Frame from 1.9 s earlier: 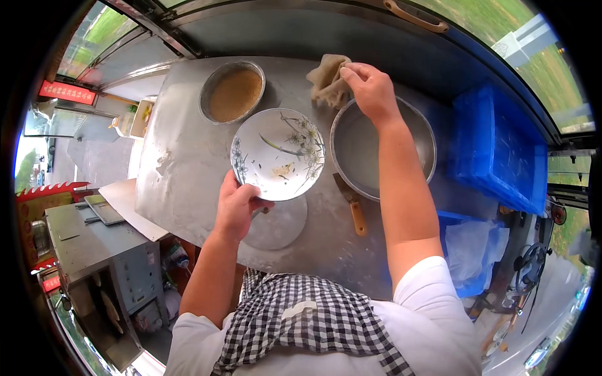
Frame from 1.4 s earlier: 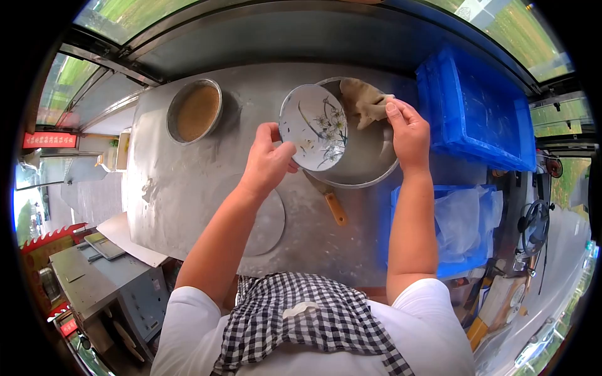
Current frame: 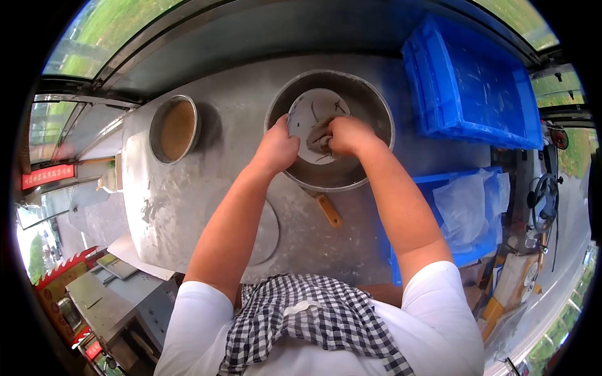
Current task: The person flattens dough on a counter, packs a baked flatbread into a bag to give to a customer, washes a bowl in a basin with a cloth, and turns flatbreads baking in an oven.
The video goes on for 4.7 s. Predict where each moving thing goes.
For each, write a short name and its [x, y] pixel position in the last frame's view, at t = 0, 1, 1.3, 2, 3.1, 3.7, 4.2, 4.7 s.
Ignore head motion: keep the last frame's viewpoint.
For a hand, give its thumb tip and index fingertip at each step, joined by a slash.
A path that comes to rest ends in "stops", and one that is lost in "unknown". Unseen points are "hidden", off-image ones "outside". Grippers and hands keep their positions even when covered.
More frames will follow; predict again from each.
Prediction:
white floral bowl: [319, 126] [319, 126] [320, 122] [325, 123] [330, 133] stops
beige dishcloth: [321, 137] [311, 146] [310, 109] [317, 139] [317, 151] [311, 143] [313, 142] [313, 167]
left hand: [292, 137]/[290, 124] [291, 139]/[287, 124] [293, 137]/[287, 124] [298, 136]/[291, 119] [295, 141]/[292, 133] [295, 137]/[290, 121] [258, 164]/[252, 143] [197, 250]/[186, 232]
right hand: [330, 140]/[331, 137] [317, 145]/[315, 141] [306, 125]/[305, 116] [326, 133]/[326, 125] [329, 148]/[322, 143] [321, 147]/[314, 137] [319, 148]/[320, 136] [352, 138]/[346, 125]

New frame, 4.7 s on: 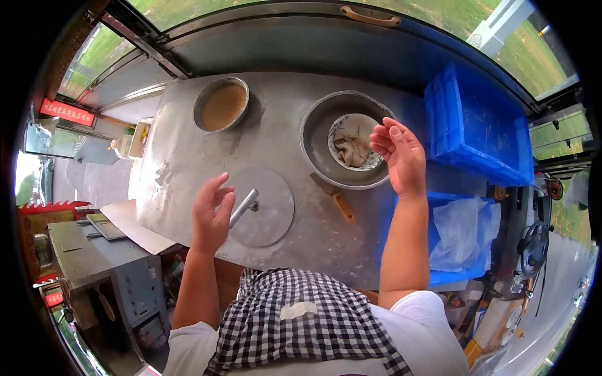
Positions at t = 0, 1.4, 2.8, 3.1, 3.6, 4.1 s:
left hand: [229, 195]/[225, 176] [160, 298]/[156, 292] [195, 351]/[189, 342] [207, 363]/[204, 357] [230, 368]/[235, 364] [275, 354]/[282, 349]
right hand: [385, 132]/[381, 125] [295, 162]/[301, 149] [145, 266]/[145, 255] [144, 303]/[143, 295] [157, 330]/[158, 325] [187, 300]/[189, 298]

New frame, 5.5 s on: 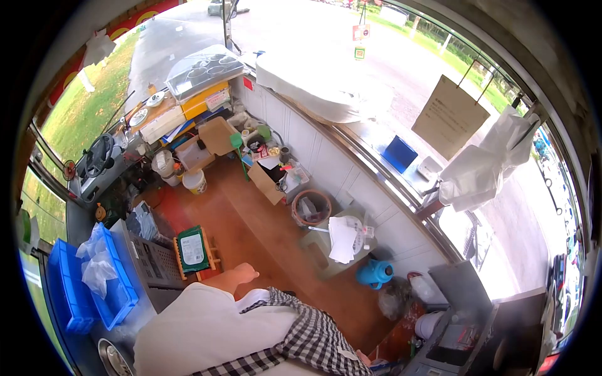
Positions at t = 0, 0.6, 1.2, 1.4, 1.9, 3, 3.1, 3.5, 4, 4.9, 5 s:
left hand: [257, 275]/[251, 276] [257, 291]/[250, 292] [272, 294]/[265, 296] [269, 291]/[261, 292] [284, 264]/[281, 267] [313, 263]/[307, 261] [320, 268]/[315, 267] [349, 290]/[344, 291] [425, 318]/[424, 315] [496, 358]/[498, 356] [499, 358]/[501, 356]
right hand: [356, 345]/[353, 347] [359, 340]/[356, 341] [361, 345]/[358, 346] [361, 348]/[358, 350] [355, 352]/[352, 352] [323, 372]/[315, 375] [324, 374]/outside outside outside outside outside

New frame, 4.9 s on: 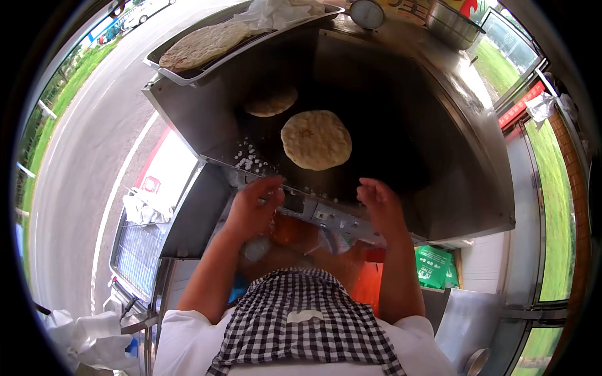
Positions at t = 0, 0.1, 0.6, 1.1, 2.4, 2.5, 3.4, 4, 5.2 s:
pale round flatbread: [316, 140] [316, 140] [321, 143] [327, 146] [333, 116] [320, 134] [338, 138] [349, 139] [372, 145]
golden round flatbread: [271, 102] [271, 102] [271, 102] [271, 102] [271, 102] [271, 102] [281, 119] [292, 128] [308, 139]
left hand: [280, 196]/[276, 180] [281, 183]/[277, 168] [281, 168]/[276, 154] [255, 166]/[255, 154] [278, 159]/[280, 143] [287, 160]/[289, 143] [282, 144]/[280, 127] [282, 150]/[287, 132] [293, 147]/[292, 127]
right hand: [361, 191]/[361, 182] [358, 173]/[358, 165] [333, 117]/[337, 109] [328, 120]/[334, 114] [372, 122]/[368, 125] [364, 178]/[364, 179] [362, 180]/[368, 167] [363, 178]/[366, 169] [381, 194]/[384, 187]

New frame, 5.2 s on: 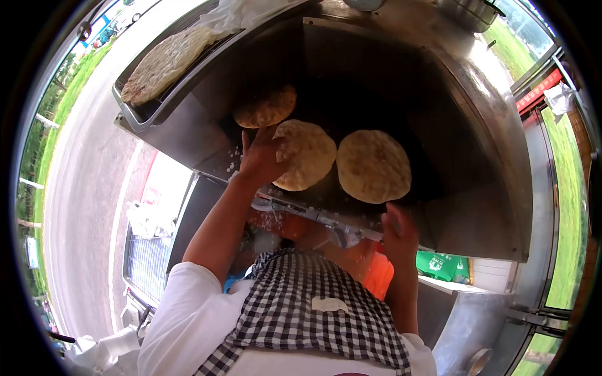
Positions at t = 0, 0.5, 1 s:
left hand: [286, 161]/[283, 137] [256, 165]/[253, 153] [244, 157]/[244, 149]
right hand: [386, 217]/[390, 207] [382, 218]/[385, 208] [357, 216]/[361, 206]

